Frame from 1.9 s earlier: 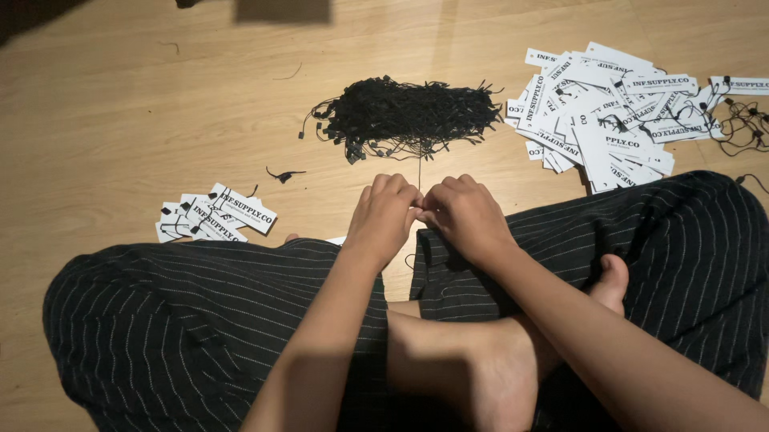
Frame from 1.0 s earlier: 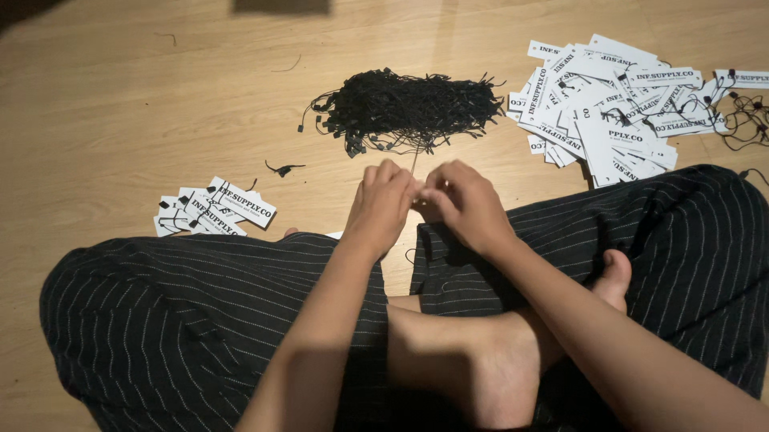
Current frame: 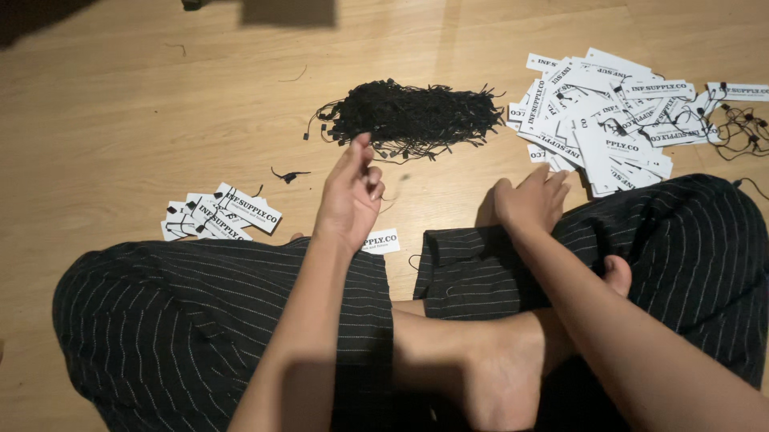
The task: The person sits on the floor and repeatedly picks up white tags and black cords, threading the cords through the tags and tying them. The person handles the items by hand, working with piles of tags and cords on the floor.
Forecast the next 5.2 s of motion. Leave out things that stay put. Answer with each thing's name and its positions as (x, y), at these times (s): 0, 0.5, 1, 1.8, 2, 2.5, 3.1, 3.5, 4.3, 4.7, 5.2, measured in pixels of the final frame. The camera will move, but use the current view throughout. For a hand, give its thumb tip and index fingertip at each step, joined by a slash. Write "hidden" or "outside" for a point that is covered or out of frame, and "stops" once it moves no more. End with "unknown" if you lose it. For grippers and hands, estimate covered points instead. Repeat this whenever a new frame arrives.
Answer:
black cord with clasp: (382, 206) (401, 210) (402, 204) (413, 200) (427, 193) (424, 191) (423, 191) (428, 195) (420, 192) stops
white printed tag: hidden (532, 170) (529, 172) (464, 178) (446, 182) (433, 187) (428, 183) (426, 186) (427, 184) (428, 189) (434, 201)
left hand: (356, 145)/(368, 138) (387, 154)/(389, 147) (400, 159)/(401, 159) (426, 182)/(426, 186) (436, 193)/(435, 199) (428, 186)/(430, 195) (428, 175)/(432, 195) (436, 191)/(438, 207) (419, 194)/(417, 192) (421, 198)/(416, 200) (425, 197)/(409, 201)
right hand: (501, 184)/(546, 167) (485, 193)/(510, 184) (501, 197)/(510, 189) (463, 188)/(452, 175) (440, 181)/(446, 177) (432, 184)/(421, 177) (433, 173)/(420, 171) (433, 177)/(416, 182) (430, 186)/(422, 175) (429, 180)/(419, 185) (430, 192)/(428, 189)

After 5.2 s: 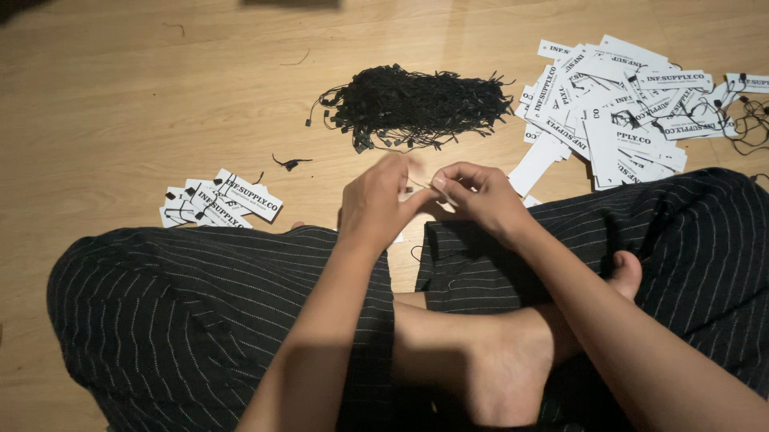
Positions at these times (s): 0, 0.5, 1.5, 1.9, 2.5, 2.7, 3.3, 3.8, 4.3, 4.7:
black cord with clasp: (423, 186) (473, 173) (435, 182) (430, 189) (430, 188) (407, 184) (406, 172) (397, 172) (304, 143) (225, 193)
white printed tag: (437, 192) (461, 143) (457, 204) (435, 211) (457, 197) (431, 196) (412, 174) (408, 175) (319, 159) (235, 198)
left hand: (429, 188)/(413, 192) (421, 172)/(425, 169) (434, 198)/(427, 202) (417, 197)/(399, 202) (429, 180)/(419, 180) (409, 181)/(399, 179) (401, 166)/(391, 163) (429, 168)/(418, 159) (316, 151)/(290, 130) (219, 192)/(200, 176)
right hand: (434, 183)/(432, 180) (554, 144)/(556, 145) (446, 172)/(447, 174) (449, 181)/(449, 176) (443, 173)/(440, 167) (441, 181)/(443, 178) (441, 184)/(437, 184) (421, 197)/(418, 185) (419, 221)/(398, 185) (450, 190)/(455, 160)

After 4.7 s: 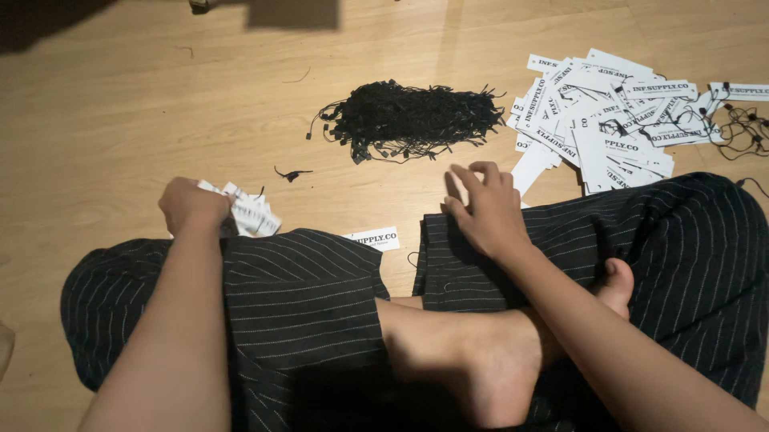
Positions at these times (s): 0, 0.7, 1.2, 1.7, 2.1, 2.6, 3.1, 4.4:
black cord with clasp: (231, 206) (203, 220) stops
white printed tag: (240, 211) (220, 224) stops
white printed tag: (530, 168) (525, 168) (472, 134) (356, 178) (356, 176) (390, 187) (321, 173) (405, 188)
black cord with clasp: hidden hidden hidden hidden (426, 160) (417, 181) (417, 159) (427, 202)
white printed tag: hidden hidden (457, 177) (466, 198) stops
left hand: (226, 206)/(207, 191) (388, 199)/(400, 188) (447, 201)/(424, 182) (373, 179)/(387, 181) (368, 174)/(378, 175) (410, 190)/(414, 203) (336, 150)/(352, 151) (430, 191)/(427, 218)
right hand: (448, 199)/(452, 169) (486, 204)/(498, 189) (493, 180)/(495, 141) (432, 204)/(426, 181) (432, 196)/(419, 172) (423, 206)/(406, 190) (489, 172)/(485, 162) (420, 201)/(423, 183)

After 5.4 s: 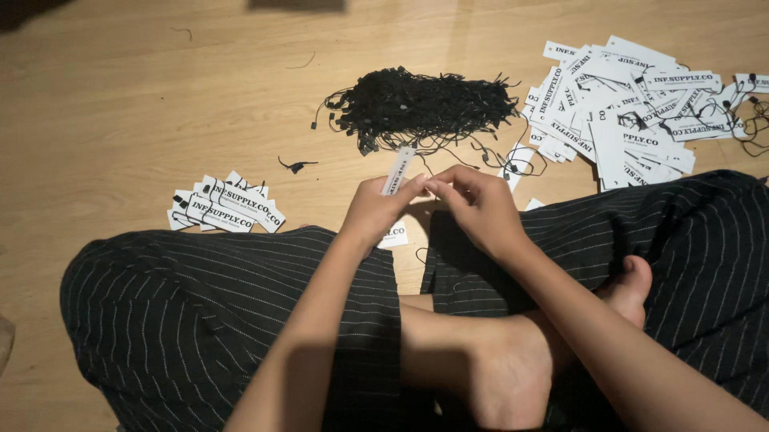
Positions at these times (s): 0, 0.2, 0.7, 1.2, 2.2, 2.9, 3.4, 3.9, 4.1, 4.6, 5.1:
white printed tag: (398, 173) (400, 172) (411, 181) (416, 181) (420, 193) (408, 182) (421, 226) (403, 205) (430, 208) (404, 195) (412, 199)
black cord with clasp: (428, 186) (423, 197) (430, 175) (430, 179) (437, 184) (426, 175) (440, 218) (423, 205) (450, 207) (419, 188) (422, 204)
left hand: (430, 178)/(423, 193) (402, 163)/(405, 166) (417, 183)/(425, 176) (423, 183)/(433, 176) (425, 191)/(434, 165) (417, 186)/(417, 168) (432, 227)/(434, 214) (418, 217)/(414, 197) (426, 215)/(428, 196) (413, 197)/(411, 183) (410, 211)/(409, 153)
right hand: (424, 185)/(422, 182) (432, 194)/(423, 186) (443, 177)/(436, 169) (439, 183)/(441, 182) (437, 176)/(430, 182) (429, 216)/(422, 208) (442, 184)/(444, 179) (428, 196)/(426, 192) (440, 172)/(439, 166) (418, 208)/(419, 209) (427, 205)/(421, 197)

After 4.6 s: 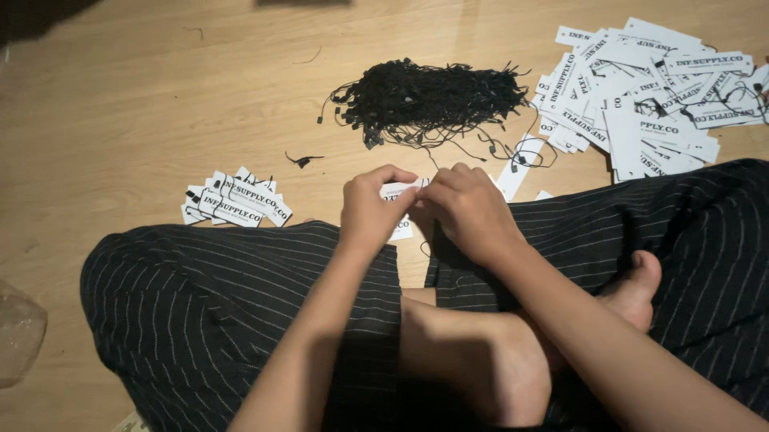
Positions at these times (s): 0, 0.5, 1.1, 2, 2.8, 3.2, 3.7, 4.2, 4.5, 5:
white printed tag: (404, 191) (411, 195) (248, 153) (240, 216) stops
black cord with clasp: (423, 184) (425, 199) (245, 140) hidden (220, 213) stops
white printed tag: (519, 166) (519, 166) (519, 166) (493, 173) (424, 174) (426, 179) (420, 170) (371, 150) (322, 161) (400, 167)
black cord with clasp: hidden hidden hidden (490, 158) (478, 175) (458, 172) (450, 172) (427, 161) (414, 147) (448, 158)
tangled black cord: (523, 155) (523, 155) (523, 155) (487, 158) (475, 173) (463, 183) (455, 189) (445, 192) (453, 182) (452, 177)
left hand: (419, 192)/(417, 178) (416, 206)/(414, 148) (342, 179)/(318, 163) (285, 165)/(251, 178) (439, 179)/(432, 164) (460, 186)/(458, 181) (447, 174)/(449, 174) (397, 146)/(412, 140) (339, 135)/(346, 123) (416, 161)/(412, 149)
right hand: (425, 203)/(426, 204) (433, 200)/(427, 192) (475, 172)/(491, 144) (498, 158)/(492, 149) (475, 185)/(477, 179) (457, 157)/(467, 150) (452, 160)/(462, 153) (438, 174)/(442, 177) (471, 152)/(477, 161) (519, 126)/(512, 141)

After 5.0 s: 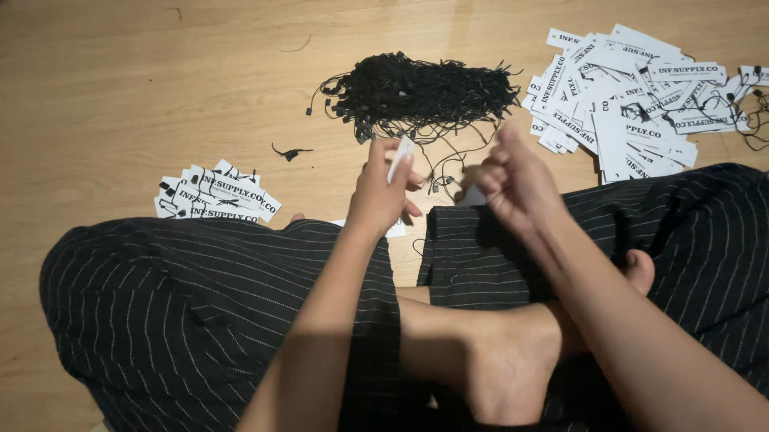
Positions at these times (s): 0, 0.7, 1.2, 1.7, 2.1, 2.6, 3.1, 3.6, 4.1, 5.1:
white printed tag: (400, 160) (422, 173) (426, 172) (425, 178) (384, 150) (432, 192) (435, 201) (416, 181) (420, 193) (215, 184)
black cord with clasp: (439, 156) (436, 174) (440, 176) (442, 171) (416, 122) (451, 184) (453, 199) (430, 180) (434, 187) (211, 173)
white printed tag: (475, 194) (475, 194) (475, 194) (475, 194) (475, 194) (475, 194) (475, 194) (475, 194) (475, 194) (483, 178)
left hand: (407, 157)/(402, 146) (425, 172)/(441, 163) (427, 173)/(443, 165) (430, 181)/(443, 148) (384, 130)/(392, 126) (449, 195)/(450, 185) (446, 208)/(447, 189) (429, 186)/(427, 170) (443, 198)/(434, 177) (239, 157)/(198, 198)
right hand: (510, 126)/(504, 141) (438, 172)/(430, 178) (441, 169)/(440, 175) (438, 165)/(439, 172) (505, 129)/(522, 149) (451, 163)/(451, 165) (454, 164)/(451, 162) (426, 202)/(422, 200) (433, 187)/(432, 180) (476, 189)/(494, 175)

